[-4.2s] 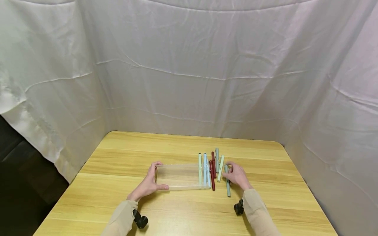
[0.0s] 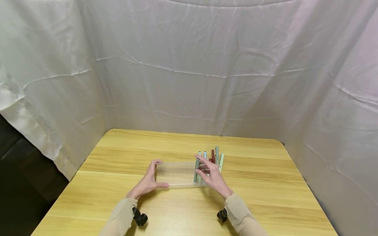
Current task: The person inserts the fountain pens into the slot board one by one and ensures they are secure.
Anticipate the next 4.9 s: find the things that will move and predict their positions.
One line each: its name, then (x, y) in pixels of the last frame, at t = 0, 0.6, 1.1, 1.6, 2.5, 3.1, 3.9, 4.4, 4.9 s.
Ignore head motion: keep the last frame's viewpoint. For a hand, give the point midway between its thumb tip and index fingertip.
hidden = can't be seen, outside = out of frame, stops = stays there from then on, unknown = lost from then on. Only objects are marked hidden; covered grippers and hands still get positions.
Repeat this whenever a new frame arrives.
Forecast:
right hand: (196, 163) (195, 163) (195, 162) (195, 159) (195, 158) (206, 155) (224, 159) (224, 158) (224, 161)

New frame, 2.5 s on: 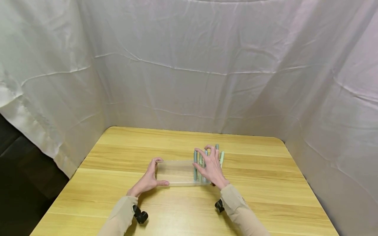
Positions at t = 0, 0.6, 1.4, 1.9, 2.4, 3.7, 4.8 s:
pale green fountain pen: (221, 161) (221, 161) (221, 161) (220, 164) (223, 170) stops
right hand: (195, 156) (207, 153) (225, 157) (224, 156) (224, 159) stops

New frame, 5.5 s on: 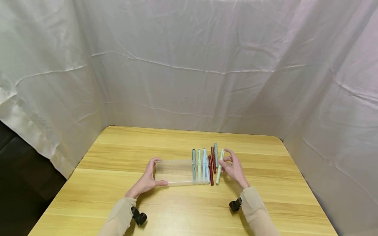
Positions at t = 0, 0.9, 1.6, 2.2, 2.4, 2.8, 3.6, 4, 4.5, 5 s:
pale green fountain pen: (220, 167) (213, 163) (205, 163) (200, 163) (197, 163) (194, 165) (192, 167) (191, 167) stops
right hand: (222, 155) (216, 152) (209, 153) (203, 153) (200, 154) (197, 157) (192, 159) (190, 161) (189, 160) (189, 157)

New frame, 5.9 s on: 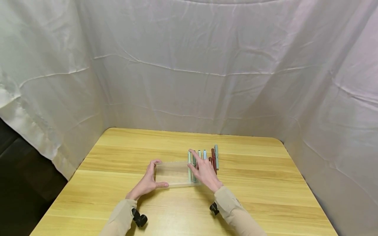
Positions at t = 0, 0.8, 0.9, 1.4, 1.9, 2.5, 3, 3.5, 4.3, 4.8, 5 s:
gray-green fountain pen: (217, 157) (217, 157) (217, 157) (217, 157) (217, 157) (218, 157) (219, 164) (220, 168) (220, 174) stops
right hand: (189, 157) (202, 154) (206, 154) (218, 155) (219, 157) (219, 160) (220, 164) (219, 160) (219, 159) (218, 163) (219, 162)

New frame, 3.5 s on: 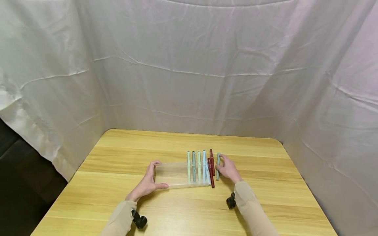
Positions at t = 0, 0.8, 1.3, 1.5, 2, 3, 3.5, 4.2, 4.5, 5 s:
gray-green fountain pen: (218, 167) (218, 174) (219, 175) (218, 175) (218, 175) (218, 171) (216, 168) (213, 166) (211, 165) (205, 164)
right hand: (219, 160) (218, 160) (218, 163) (218, 163) (219, 162) (220, 157) (219, 156) (216, 154) (214, 153) (207, 153)

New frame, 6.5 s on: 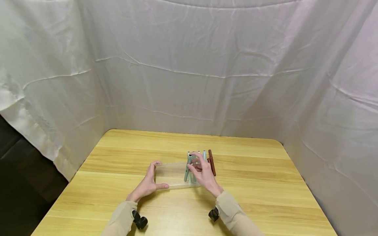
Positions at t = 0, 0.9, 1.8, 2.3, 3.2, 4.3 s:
right hand: (190, 160) (186, 162) (185, 161) (184, 160) (184, 158) (209, 155)

